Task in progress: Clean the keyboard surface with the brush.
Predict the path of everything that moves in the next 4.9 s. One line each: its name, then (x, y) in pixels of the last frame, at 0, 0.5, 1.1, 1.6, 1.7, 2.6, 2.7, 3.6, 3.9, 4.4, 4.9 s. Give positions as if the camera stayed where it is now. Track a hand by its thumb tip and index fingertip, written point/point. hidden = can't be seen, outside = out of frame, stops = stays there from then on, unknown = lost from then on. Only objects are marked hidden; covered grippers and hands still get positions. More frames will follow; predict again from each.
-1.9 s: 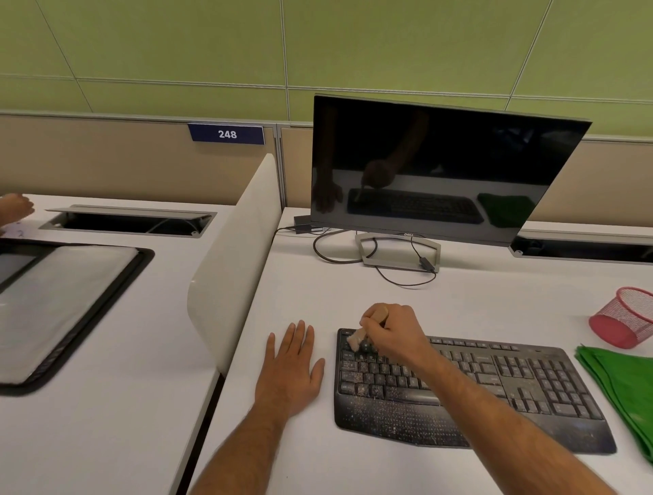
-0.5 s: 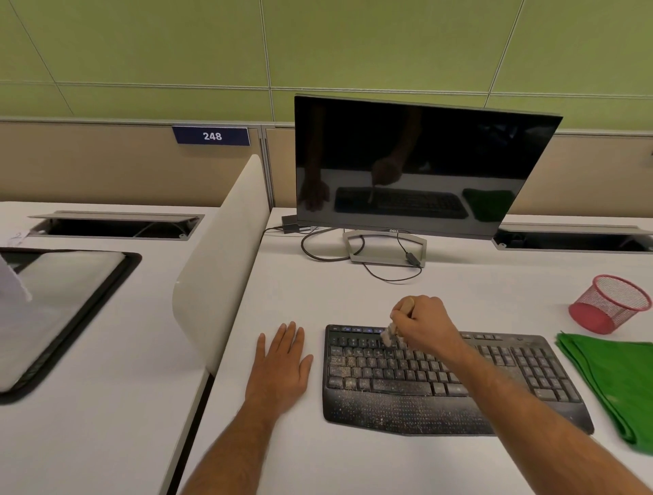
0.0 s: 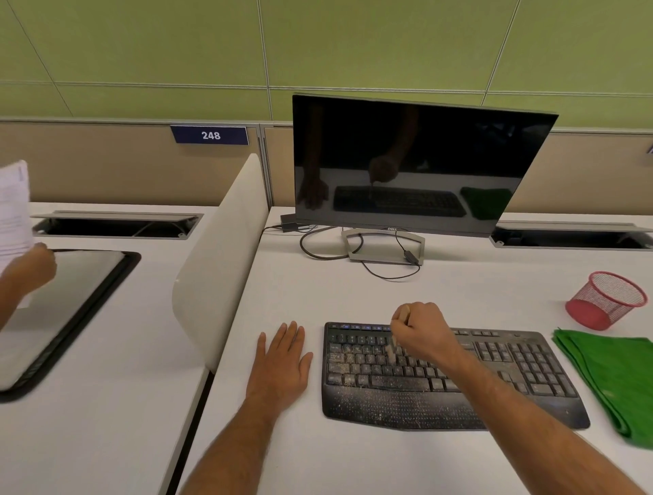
small wooden-handled brush: (397, 336) (391, 334) (388, 334) (383, 330) (379, 336) (372, 335) (371, 339) (364, 335) (361, 333) (357, 335) (350, 331)
right hand: (398, 321)/(396, 340) (392, 320)/(389, 339) (391, 321)/(390, 340) (387, 319)/(384, 339) (384, 321)/(381, 343) (377, 323)/(376, 344) (375, 322)/(373, 342) (368, 319)/(365, 339) (367, 320)/(363, 339) (361, 322)/(359, 342) (355, 320)/(350, 340)

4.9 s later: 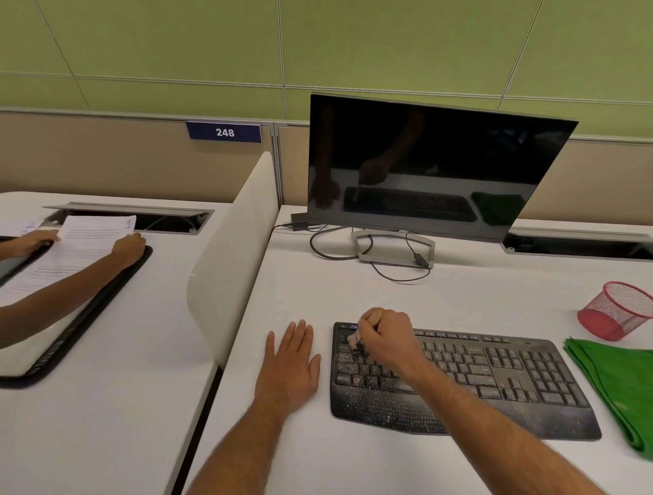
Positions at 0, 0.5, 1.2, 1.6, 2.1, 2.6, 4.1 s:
small wooden-handled brush: (361, 332) (362, 330) (376, 336) (373, 343) (362, 339) (383, 344) (401, 338)
right hand: (366, 320)/(361, 340) (359, 322)/(356, 334) (371, 331)/(372, 337) (371, 341)/(370, 343) (354, 339)/(352, 339) (381, 340)/(381, 344) (398, 335)/(398, 346)

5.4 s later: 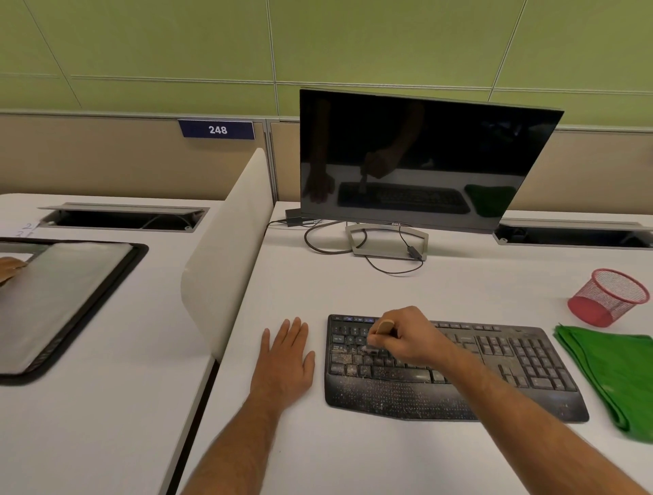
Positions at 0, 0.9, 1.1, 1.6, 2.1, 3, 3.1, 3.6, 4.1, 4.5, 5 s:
small wooden-handled brush: (379, 336) (353, 337) (348, 334) (345, 337) (354, 343) (380, 343) (384, 344) (401, 327) (402, 334) (396, 335) (390, 337)
right hand: (369, 337)/(369, 341) (344, 336)/(346, 343) (340, 333)/(340, 338) (336, 337)/(336, 343) (351, 337)/(351, 343) (371, 336)/(378, 346) (377, 335)/(389, 344) (404, 320)/(400, 329) (406, 327)/(400, 342) (399, 329)/(395, 346) (395, 327)/(390, 343)

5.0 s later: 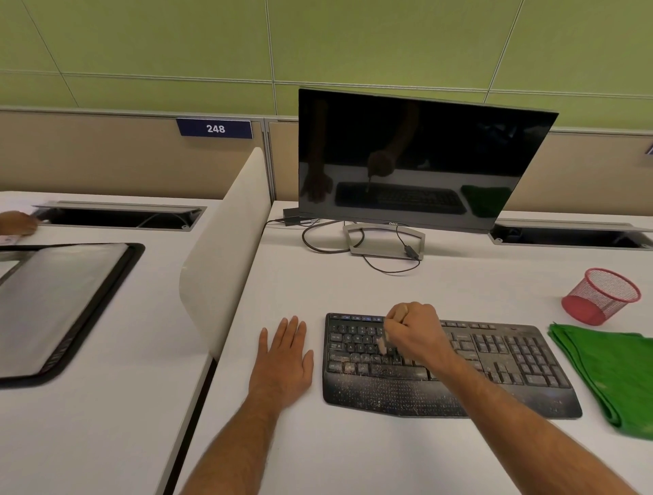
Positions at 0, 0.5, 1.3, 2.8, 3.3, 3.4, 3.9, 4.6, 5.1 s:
small wooden-handled brush: (388, 335) (383, 331) (373, 338) (354, 323) (355, 333) (356, 335) (345, 339) (357, 342) (372, 343)
right hand: (392, 325)/(388, 341) (386, 327)/(380, 342) (378, 326)/(372, 340) (360, 321)/(351, 330) (361, 330)/(355, 342) (360, 330)/(355, 339) (340, 340)/(337, 344) (354, 343)/(351, 346) (367, 341)/(365, 348)

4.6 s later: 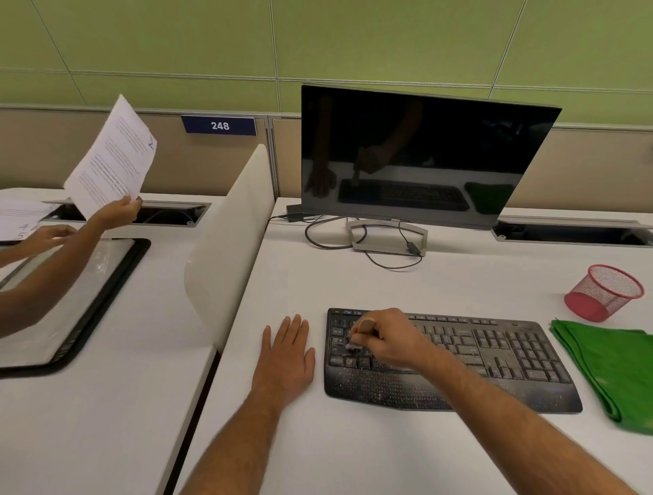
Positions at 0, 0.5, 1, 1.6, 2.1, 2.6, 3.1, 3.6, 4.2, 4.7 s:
small wooden-handled brush: (358, 336) (372, 337) (386, 342) (398, 341) (403, 340) (413, 328) (407, 340) (402, 341) (395, 339) (393, 333)
right hand: (355, 336)/(352, 339) (367, 335)/(366, 342) (382, 339)/(379, 344) (394, 340)/(391, 347) (401, 339)/(399, 345) (414, 323)/(408, 329) (412, 333)/(405, 347) (406, 338)/(397, 352) (398, 336)/(389, 350) (396, 330)/(385, 340)

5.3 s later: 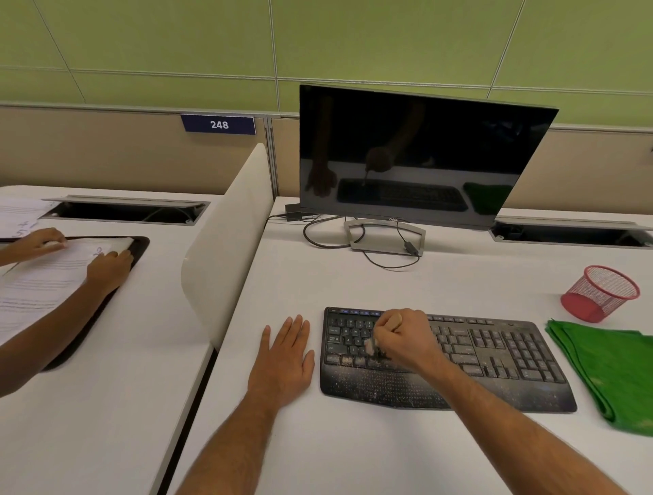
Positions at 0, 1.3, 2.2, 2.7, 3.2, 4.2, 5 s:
small wooden-handled brush: (380, 336) (363, 335) (401, 341) (362, 340) (340, 337) (337, 325) (328, 331)
right hand: (382, 330)/(373, 339) (366, 330)/(355, 340) (400, 342)/(403, 351) (359, 343)/(354, 347) (335, 340)/(331, 341) (328, 329)/(331, 337) (321, 335)/(321, 335)

